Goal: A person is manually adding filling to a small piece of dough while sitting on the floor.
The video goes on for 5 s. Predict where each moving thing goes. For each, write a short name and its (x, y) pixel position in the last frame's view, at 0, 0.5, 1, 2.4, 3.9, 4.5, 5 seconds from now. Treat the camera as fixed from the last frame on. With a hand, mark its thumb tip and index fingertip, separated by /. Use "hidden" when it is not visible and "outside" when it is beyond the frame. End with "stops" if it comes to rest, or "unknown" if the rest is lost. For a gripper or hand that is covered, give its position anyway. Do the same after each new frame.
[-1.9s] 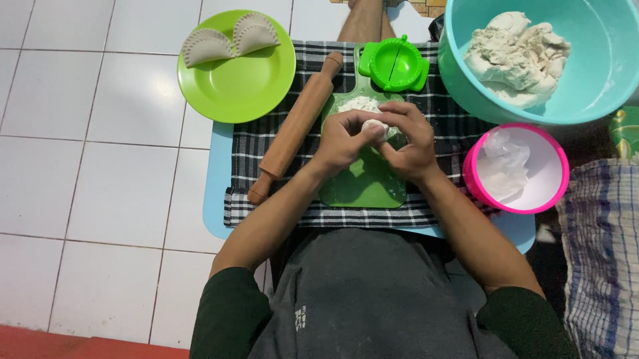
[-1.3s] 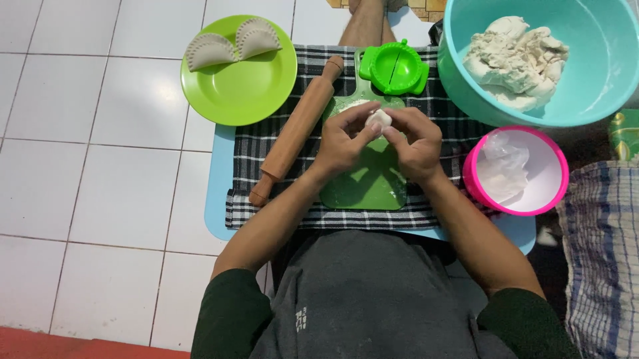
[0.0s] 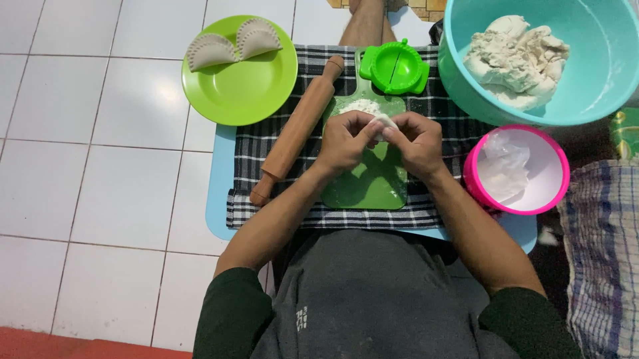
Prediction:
right hand: (383, 128)/(384, 127) (386, 121)/(383, 126) (390, 124)/(385, 138) (379, 135)/(387, 139) (383, 128)/(380, 131) (384, 127)/(381, 119) (389, 119)/(387, 111)

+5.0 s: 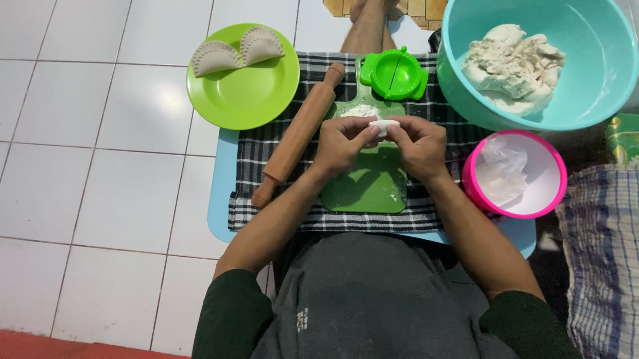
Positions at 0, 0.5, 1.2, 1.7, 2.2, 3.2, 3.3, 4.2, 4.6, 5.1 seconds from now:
small piece of white dough: (383, 127) (385, 120) (374, 131) (375, 138) hidden hidden hidden (358, 149) hidden hidden
left hand: (378, 129)/(377, 118) (381, 128)/(381, 117) (385, 125)/(387, 119) (390, 137)/(392, 133) (364, 108)/(364, 141) (363, 111)/(376, 137) (363, 112)/(374, 137) (356, 108)/(372, 135) (370, 117)/(366, 139) (375, 132)/(375, 144)
right hand: (388, 124)/(387, 116) (383, 131)/(388, 110) (374, 138)/(376, 120) (367, 143)/(371, 126) (353, 160)/(357, 135) (353, 161)/(356, 140) (352, 162)/(354, 143) (357, 160)/(359, 140) (361, 156)/(358, 136) (374, 153)/(370, 132)

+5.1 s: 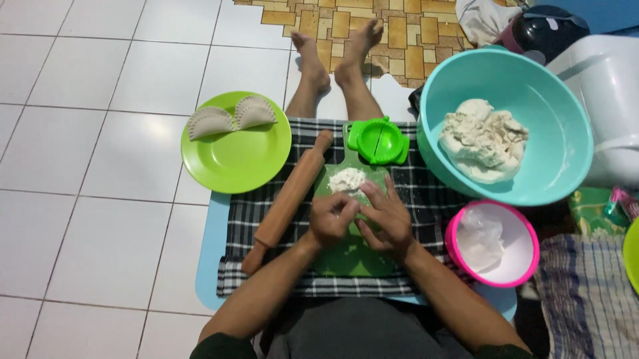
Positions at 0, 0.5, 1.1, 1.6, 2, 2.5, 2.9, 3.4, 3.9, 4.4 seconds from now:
small piece of white dough: hidden hidden hidden (353, 176) (362, 168) (362, 167) (361, 168) (364, 167) (359, 164) (369, 168)
left hand: (357, 201)/(358, 211) (368, 247)/(357, 252) (361, 234)/(355, 243) (353, 175)/(363, 152) (365, 173)/(364, 161) (363, 167)/(361, 157) (363, 167)/(360, 161) (367, 169)/(362, 162) (360, 165)/(360, 159) (365, 167)/(366, 160)
right hand: (356, 222)/(353, 204) (372, 245)/(373, 230) (373, 229)/(372, 220) (344, 189)/(354, 162) (362, 176)/(369, 155) (364, 171)/(364, 155) (365, 170)/(361, 161) (358, 176)/(368, 151) (364, 175)/(366, 158) (368, 168)/(368, 169)

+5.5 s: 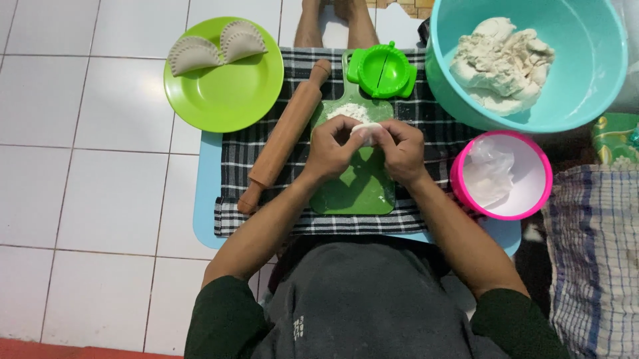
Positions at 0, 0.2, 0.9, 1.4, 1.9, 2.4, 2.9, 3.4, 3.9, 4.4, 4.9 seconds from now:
right hand: (375, 127)/(370, 132) (375, 125)/(370, 129) (371, 133)/(368, 129) (379, 127)/(378, 114) (375, 132)/(377, 121) (370, 136)/(370, 127) (369, 138)/(369, 127) (372, 135)/(369, 134) (370, 137)/(368, 138) (376, 129)/(375, 132) (377, 126)/(373, 134)

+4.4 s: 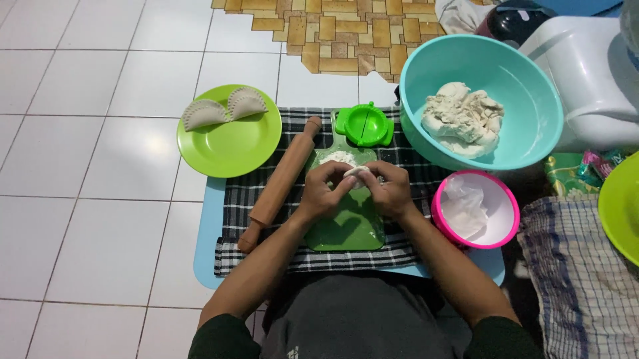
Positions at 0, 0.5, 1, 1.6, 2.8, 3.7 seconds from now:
right hand: (361, 169)/(360, 172) (362, 167)/(358, 174) (360, 165)/(357, 171) (357, 169)/(354, 175) (357, 174)/(355, 176) (364, 171)/(361, 157)

